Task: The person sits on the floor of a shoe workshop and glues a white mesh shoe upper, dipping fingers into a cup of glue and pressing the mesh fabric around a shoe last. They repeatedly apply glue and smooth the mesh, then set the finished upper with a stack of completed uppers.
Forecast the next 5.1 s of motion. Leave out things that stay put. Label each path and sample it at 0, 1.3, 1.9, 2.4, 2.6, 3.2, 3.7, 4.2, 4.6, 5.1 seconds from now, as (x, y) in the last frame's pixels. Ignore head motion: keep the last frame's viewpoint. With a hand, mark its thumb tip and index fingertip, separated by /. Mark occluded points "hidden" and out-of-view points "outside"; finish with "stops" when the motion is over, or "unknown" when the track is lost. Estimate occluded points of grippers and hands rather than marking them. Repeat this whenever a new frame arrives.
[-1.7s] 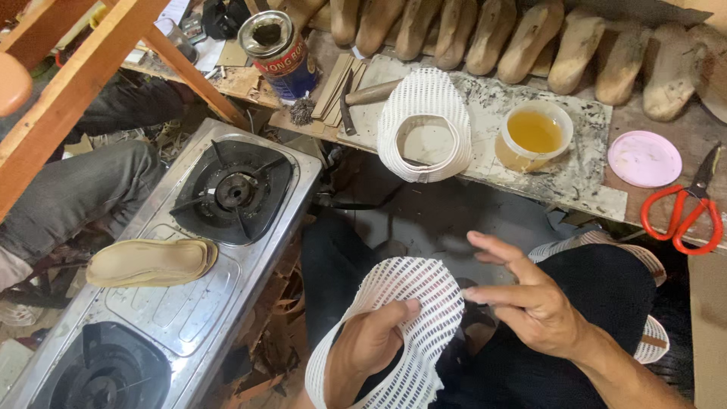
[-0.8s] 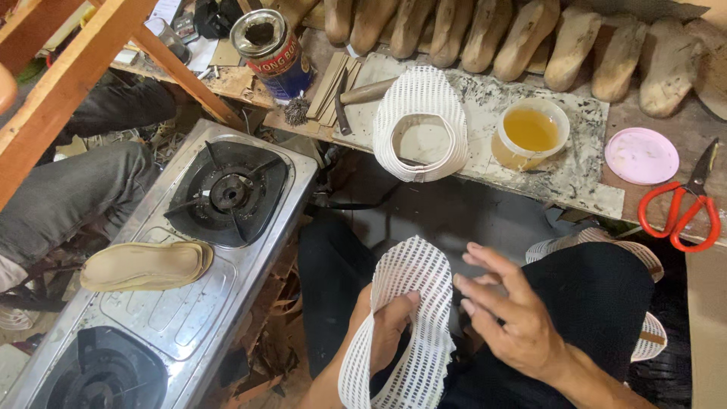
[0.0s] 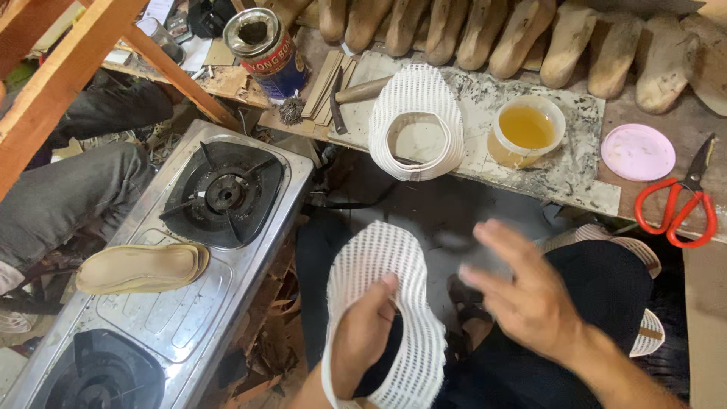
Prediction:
white mesh shoe upper: (386, 307) (403, 322) (387, 319) (377, 322) (379, 321) (412, 323) (403, 321) (406, 319) (369, 299) (389, 252)
left hand: (385, 281)/(400, 270) (417, 298)/(427, 282) (403, 290)/(407, 276) (389, 291)/(404, 304) (386, 292)/(400, 299) (432, 302)/(441, 295) (423, 290)/(430, 294) (419, 285)/(424, 286) (378, 262)/(401, 265) (407, 256)/(406, 227)
right hand: (488, 291)/(467, 271) (465, 319)/(446, 297) (491, 263)/(481, 237) (501, 165)/(518, 133) (510, 165)/(525, 160) (468, 311)/(452, 285) (479, 314)/(454, 298) (466, 323)/(441, 305) (426, 391)/(449, 309) (462, 358)/(525, 303)

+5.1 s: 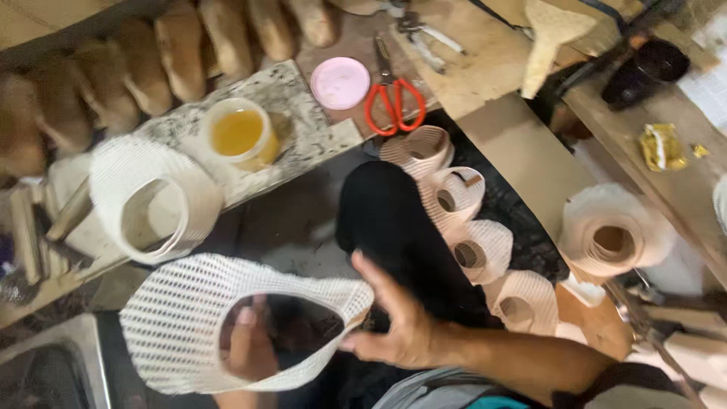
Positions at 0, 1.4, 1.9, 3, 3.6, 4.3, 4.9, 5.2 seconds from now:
white mesh shoe upper: (233, 323) (476, 254) hidden (476, 232) (476, 232) (476, 232) hidden hidden
white mesh shoe upper: hidden hidden hidden hidden hidden hidden (228, 257) (300, 249)
white mesh shoe upper: (153, 199) (153, 199) (153, 199) (153, 199) (142, 211) (99, 161) (219, 256) (128, 297)
left hand: (246, 314)/(226, 290) (285, 308)/(279, 295) (308, 313)/(298, 289) (197, 262)/(187, 253) (131, 241)/(123, 255) (106, 250)/(137, 248) (197, 316)/(227, 306) (81, 364)/(118, 359)
right hand: (354, 346)/(362, 259) (510, 214)/(505, 217) (511, 188)/(450, 171) (328, 275)/(311, 254) (329, 284)/(313, 265) (333, 285)/(318, 263) (268, 292)/(249, 245) (356, 254)/(339, 194)

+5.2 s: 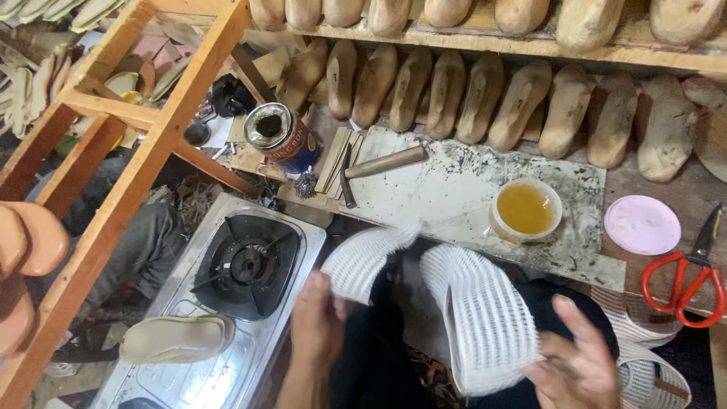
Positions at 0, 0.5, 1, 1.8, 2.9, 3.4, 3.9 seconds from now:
white mesh shoe upper: (483, 318) (487, 346) (362, 314) (354, 331) (429, 357) (430, 347) (420, 331)
white mesh shoe upper: (366, 257) (380, 133) stops
left hand: (318, 275)/(332, 288) (407, 254)/(403, 241) (415, 339)/(426, 330) (404, 315)/(413, 315) (436, 306)/(439, 299) (430, 300)/(434, 292) (394, 281)/(391, 270)
right hand: (533, 372)/(557, 311) (519, 370)/(548, 320) (460, 362)/(464, 321) (522, 247)/(535, 232) (488, 335)/(467, 319) (481, 320)/(454, 317) (513, 244)/(519, 215)

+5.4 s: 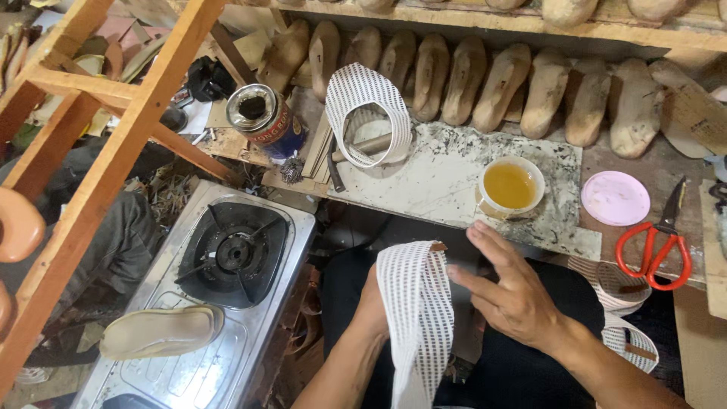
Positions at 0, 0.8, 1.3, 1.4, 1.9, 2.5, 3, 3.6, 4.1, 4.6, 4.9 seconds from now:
white mesh shoe upper: (416, 318) (370, 314) (398, 317) (401, 320) (399, 319) (381, 311) (380, 320) (402, 324) (388, 312) stops
left hand: (416, 262)/(427, 253) (384, 262)/(400, 265) (410, 263)/(426, 263) (414, 264)/(428, 264) (405, 263)/(422, 259) (407, 282)/(422, 291) (405, 289)/(417, 294) (425, 289)/(440, 287) (412, 272)/(427, 274) (410, 265)/(426, 269) (410, 285)/(426, 294)
right hand: (473, 295)/(448, 274) (505, 219)/(515, 206) (456, 295)/(439, 269) (463, 283)/(439, 258) (468, 284)/(443, 274) (478, 245)/(479, 217) (501, 235)/(510, 228) (462, 304)/(442, 281) (471, 306)/(447, 293) (447, 311)/(440, 267) (483, 238)/(493, 205)

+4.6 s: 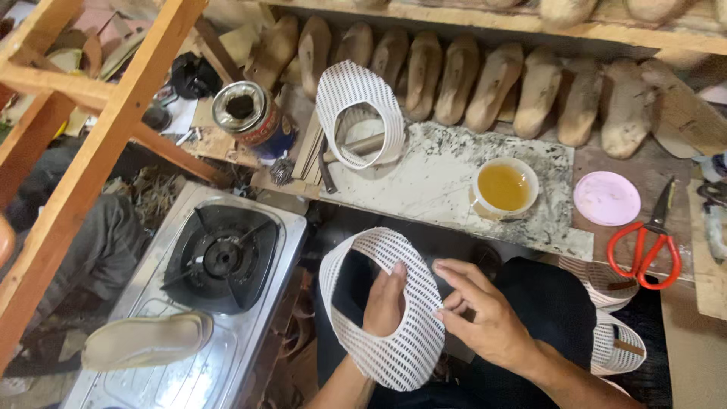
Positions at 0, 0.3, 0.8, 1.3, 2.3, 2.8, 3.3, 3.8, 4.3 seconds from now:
white mesh shoe upper: (384, 309) (382, 313) (380, 310) (396, 319) (406, 283) (397, 282) (401, 310) (373, 308) (374, 311)
left hand: (404, 268)/(420, 272) (404, 288)/(420, 297) (402, 284)/(419, 295) (424, 295)/(440, 302) (448, 258)/(464, 267) (440, 258)/(456, 259) (443, 289)/(459, 289) (424, 283)/(431, 278) (420, 281)/(434, 282)
right hand: (442, 314)/(435, 270) (478, 239)/(487, 206) (491, 257)/(494, 243) (469, 307)/(442, 293) (501, 225)/(509, 199) (492, 269)/(492, 246) (487, 291)/(466, 268) (498, 264)/(488, 241) (498, 220)/(508, 197)

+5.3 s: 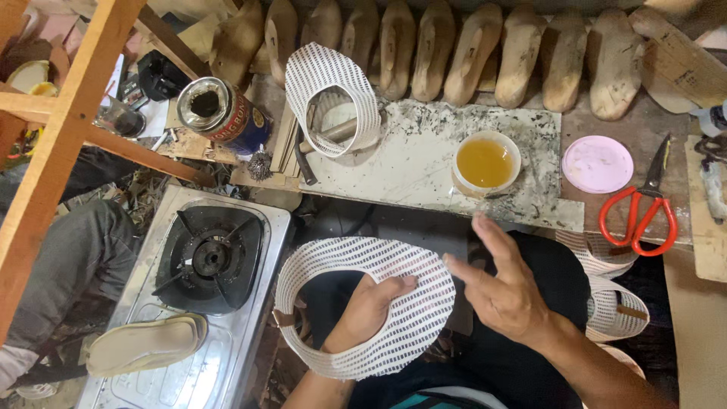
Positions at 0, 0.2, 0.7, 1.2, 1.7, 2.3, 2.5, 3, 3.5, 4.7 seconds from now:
white mesh shoe upper: (367, 307) (363, 324) (386, 307) (397, 312) (395, 318) (377, 305) (367, 295) (389, 307) (394, 311) (395, 299)
left hand: (412, 281)/(428, 268) (405, 276)/(418, 264) (390, 264)/(397, 272) (410, 277)/(425, 255) (408, 292)/(424, 259) (378, 259)/(394, 251) (369, 260)/(382, 258) (393, 273)/(400, 263) (397, 282)/(406, 277) (408, 272)/(422, 272)
right hand: (466, 273)/(442, 257) (471, 256)/(446, 241) (476, 200)/(489, 169) (459, 280)/(446, 250) (467, 283)/(442, 269) (475, 262)/(450, 250) (490, 212)/(487, 188) (438, 279)/(429, 247) (452, 261)/(432, 237) (453, 279)/(444, 247)

